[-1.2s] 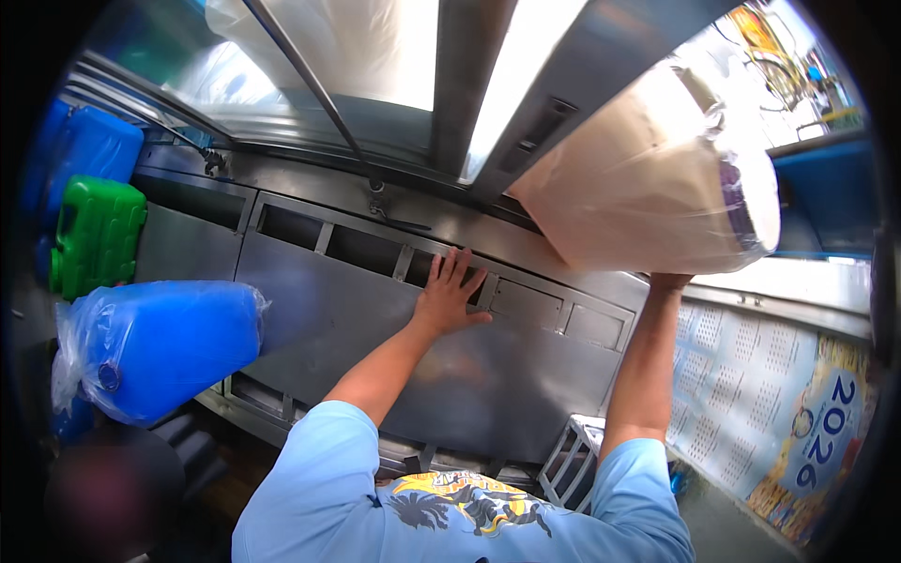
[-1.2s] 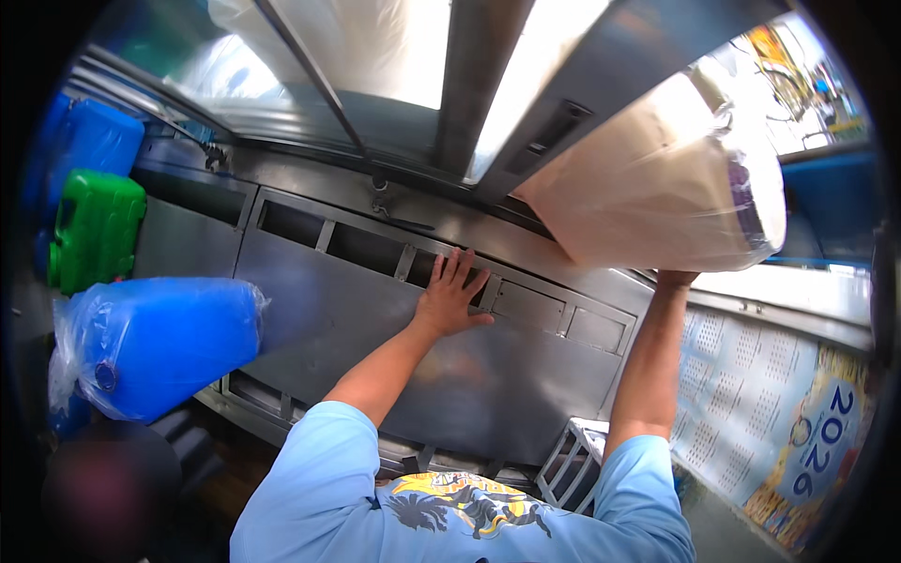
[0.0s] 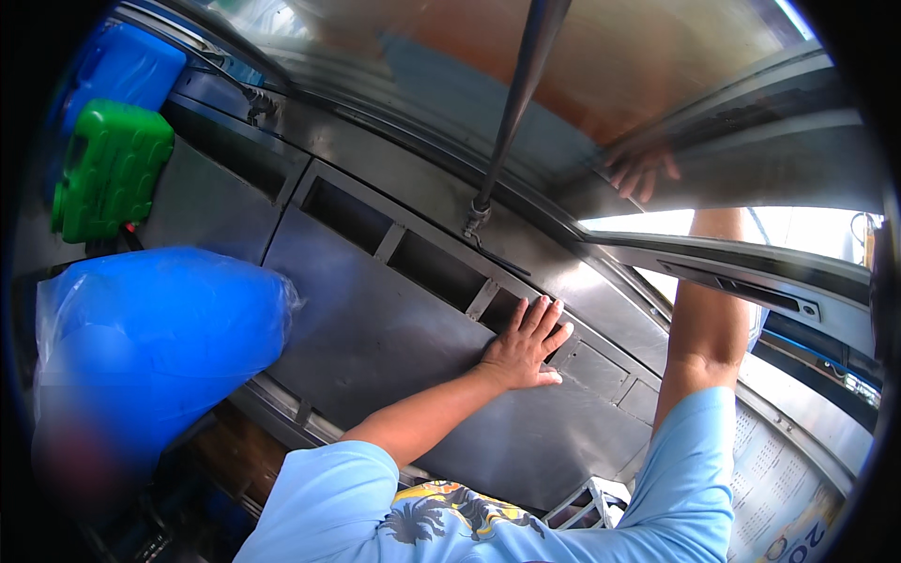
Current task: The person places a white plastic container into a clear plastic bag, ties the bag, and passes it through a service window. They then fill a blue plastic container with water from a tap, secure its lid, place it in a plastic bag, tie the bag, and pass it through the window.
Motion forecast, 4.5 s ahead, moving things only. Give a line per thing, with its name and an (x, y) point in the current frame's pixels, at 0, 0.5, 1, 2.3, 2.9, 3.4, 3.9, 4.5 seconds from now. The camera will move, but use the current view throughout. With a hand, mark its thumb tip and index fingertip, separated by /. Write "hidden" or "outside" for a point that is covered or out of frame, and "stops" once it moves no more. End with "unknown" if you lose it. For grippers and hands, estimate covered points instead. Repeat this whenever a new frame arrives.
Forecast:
white plastic container in clear bag: (662, 70) outside stops
blue water container in clear bag: (158, 338) (158, 338) (158, 338) (446, 420) (626, 448) (720, 318) (726, 208) (779, 318)
left hand: (558, 380)/(569, 326) (555, 380)/(564, 319) (173, 358)/(175, 343) (344, 517)/(322, 455) (529, 559)/(530, 475) (440, 409)/(446, 342) (437, 415)/(444, 345) unknown
right hand: (746, 171)/(742, 164) (692, 185)/(688, 173) (446, 387)/(452, 362) outside (560, 512)/(635, 491) (694, 412)/(725, 375) (741, 241)/(764, 220) (860, 278)/(837, 164)

